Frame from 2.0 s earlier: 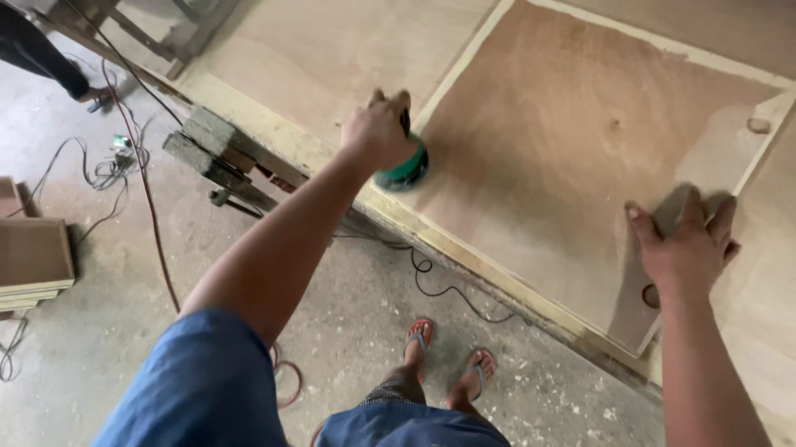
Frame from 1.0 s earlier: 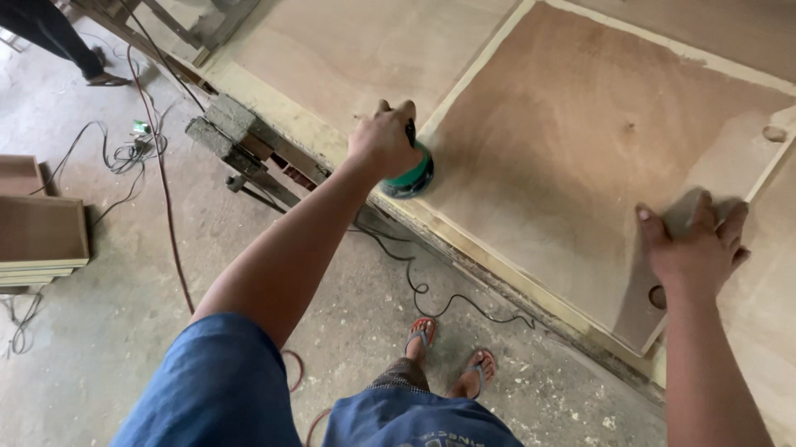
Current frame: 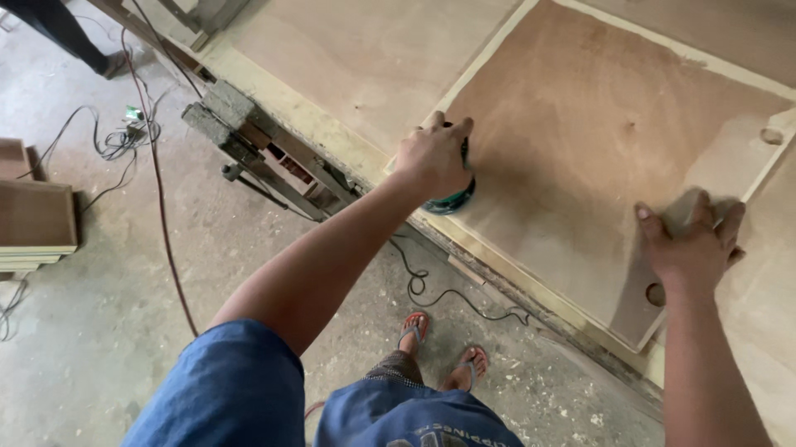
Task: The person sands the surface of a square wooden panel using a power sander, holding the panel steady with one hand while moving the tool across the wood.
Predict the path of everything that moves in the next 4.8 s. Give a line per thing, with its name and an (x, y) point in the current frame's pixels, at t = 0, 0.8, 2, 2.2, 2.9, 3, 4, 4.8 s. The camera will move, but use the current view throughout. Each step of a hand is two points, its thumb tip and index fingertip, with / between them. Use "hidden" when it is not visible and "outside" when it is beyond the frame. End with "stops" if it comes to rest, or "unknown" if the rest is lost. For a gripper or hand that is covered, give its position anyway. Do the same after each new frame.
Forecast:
green and black power sander: (448, 181) (465, 81) (442, 116) (456, 88) (440, 109) (440, 116) (480, 73) (468, 74)
left hand: (470, 166)/(467, 128) (474, 55)/(485, 36) (447, 97)/(454, 80) (467, 68)/(473, 47) (447, 93)/(453, 74) (444, 100)/(451, 84) (493, 53)/(502, 34) (482, 57)/(483, 38)
right hand: (644, 208)/(708, 196) (641, 195)/(706, 197) (641, 192)/(707, 191) stops

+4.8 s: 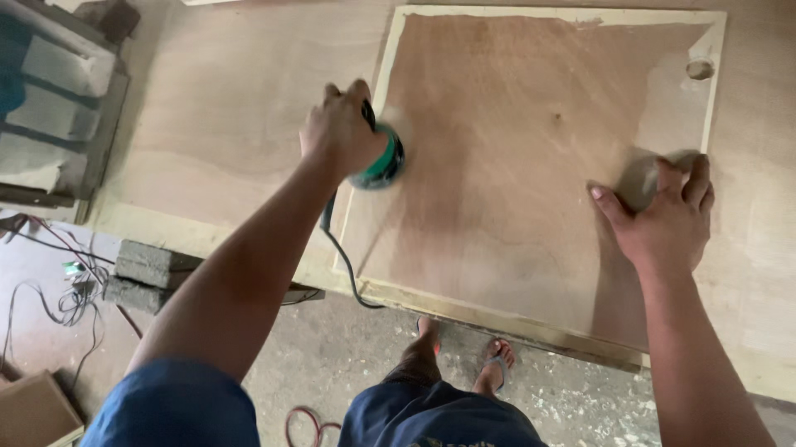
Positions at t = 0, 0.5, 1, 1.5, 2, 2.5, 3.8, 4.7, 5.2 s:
green and black power sander: (369, 151) (379, 139) (374, 230) (415, 151) (444, 110) (426, 128) (415, 73) (373, 222) (414, 137)
left hand: (374, 130)/(365, 108) (382, 117)/(376, 88) (374, 221)/(370, 193) (416, 121)/(414, 93) (466, 27)/(474, 47) (443, 81)/(464, 45) (466, 121)/(468, 86) (314, 263)/(302, 219) (356, 270)/(356, 240)
right hand: (596, 189)/(662, 161) (598, 188)/(663, 161) (597, 188)/(663, 156) (597, 187)/(661, 161) (428, 106)/(463, 42) (405, 107)/(433, 63) (370, 183)/(381, 147) (364, 232)/(353, 196) (408, 141)/(401, 89)

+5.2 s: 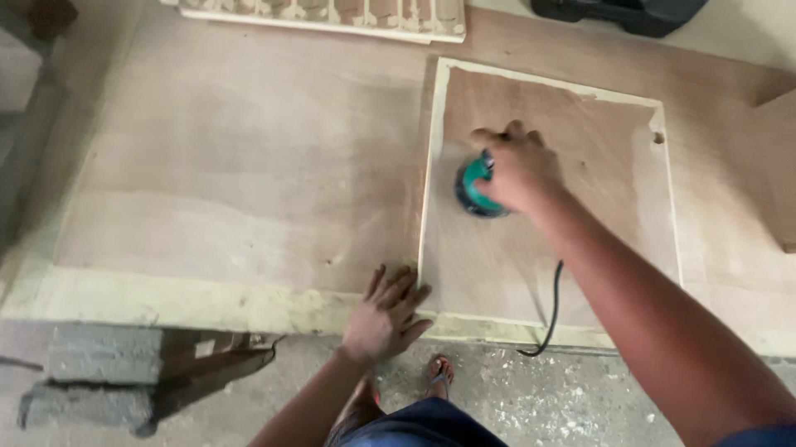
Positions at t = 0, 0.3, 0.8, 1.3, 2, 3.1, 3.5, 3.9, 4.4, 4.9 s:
green and black power sander: (489, 183) (507, 208) (529, 254) (543, 159) (552, 236) (579, 147) (586, 198) (577, 227) (582, 262) (628, 291)
left hand: (431, 318)/(430, 286) (428, 316)/(426, 290) (426, 315)/(426, 292) (419, 315)/(421, 290) (413, 313)/(418, 288) (419, 315)/(420, 287) (411, 317)/(415, 292) (414, 312)/(418, 289) stops
right hand: (480, 186)/(475, 139) (503, 219)/(508, 173) (522, 260)/(534, 217) (540, 156)/(547, 124) (544, 243)/(553, 203) (580, 143)/(587, 106) (583, 200)/(592, 168) (576, 229)/(587, 198) (576, 267)/(595, 234) (626, 299)/(644, 269)

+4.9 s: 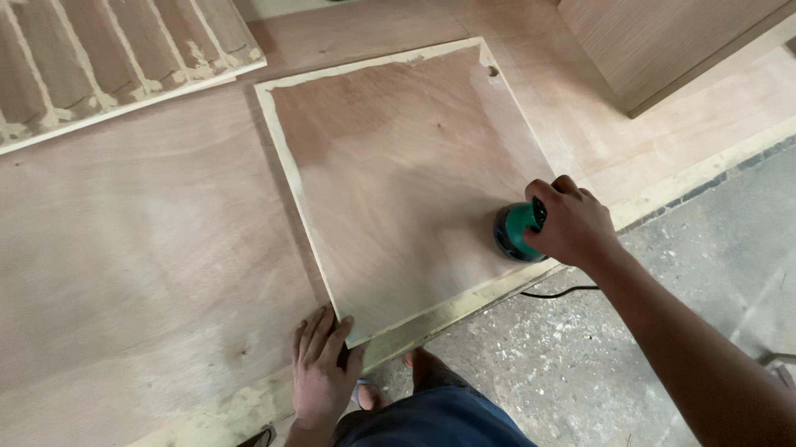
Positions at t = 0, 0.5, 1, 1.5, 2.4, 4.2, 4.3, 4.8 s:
green and black power sander: (527, 227) (493, 248) (528, 240) (491, 243) (482, 241) (517, 219) (513, 224) (452, 160)
left hand: (360, 344)/(351, 321) (357, 343)/(349, 321) (361, 341)/(350, 319) (359, 341)/(350, 319) (355, 345)/(350, 320) (728, 212)/(733, 182) (571, 273)/(567, 255) (390, 264)/(358, 226)
right hand: (528, 235)/(530, 200) (493, 261)/(488, 218) (529, 251)/(525, 219) (493, 254)/(486, 227) (482, 256)/(478, 222) (517, 231)/(515, 197) (513, 234)/(511, 200) (454, 170)/(448, 136)

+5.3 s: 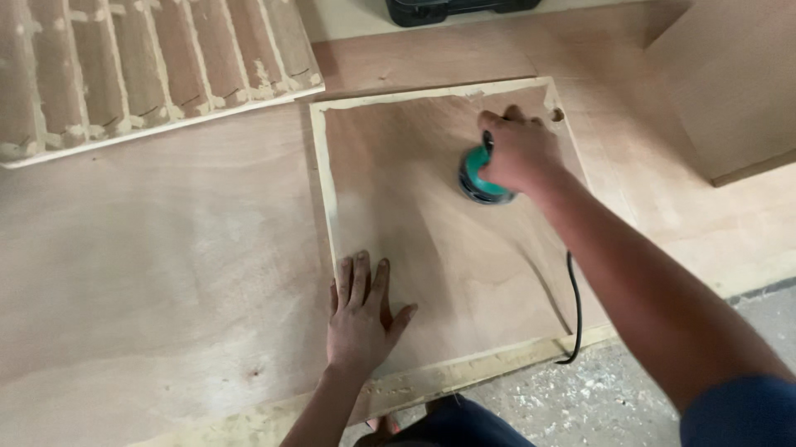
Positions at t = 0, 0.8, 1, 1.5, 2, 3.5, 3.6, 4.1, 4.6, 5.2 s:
green and black power sander: (489, 168) (546, 269) (540, 271) (495, 180) (518, 134) (573, 237) (570, 244) (623, 256) (620, 233) (627, 223)
left hand: (414, 309)/(385, 263) (416, 309)/(384, 261) (416, 310)/(385, 261) (417, 310)/(384, 261) (415, 309)/(386, 261) (613, 270)/(576, 192) (589, 265)/(580, 203) (652, 265)/(631, 220) (642, 235)/(619, 196) (648, 229)/(623, 192)
right hand: (489, 175)/(485, 143) (541, 277)/(552, 238) (537, 277)/(548, 241) (488, 176)/(498, 147) (519, 130)/(521, 101) (579, 256)/(572, 187) (606, 252)/(595, 186) (610, 190)/(623, 163) stops

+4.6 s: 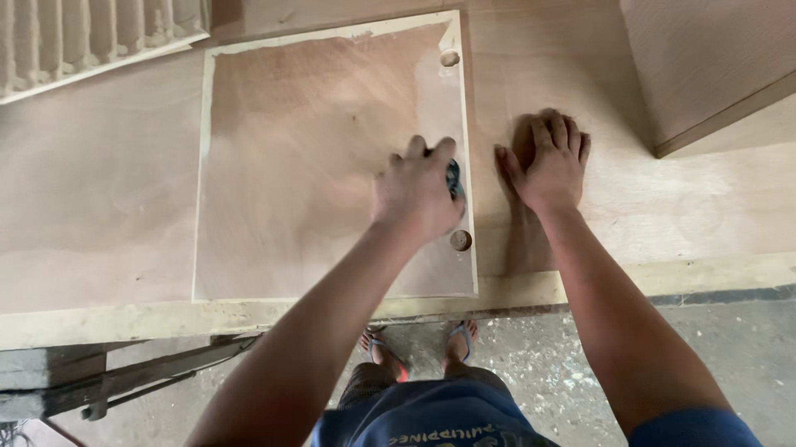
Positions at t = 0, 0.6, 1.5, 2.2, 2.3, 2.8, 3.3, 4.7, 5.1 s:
green and black power sander: (435, 195) (436, 184) (409, 163) (393, 187) (399, 200) (439, 174) (444, 222) (378, 102) (388, 42)
left hand: (455, 200)/(447, 153) (450, 193)/(444, 148) (421, 156)/(410, 112) (405, 181)/(396, 136) (408, 203)/(399, 159) (452, 176)/(442, 127) (456, 231)/(446, 186) (388, 83)/(365, 53) (395, 12)/outside

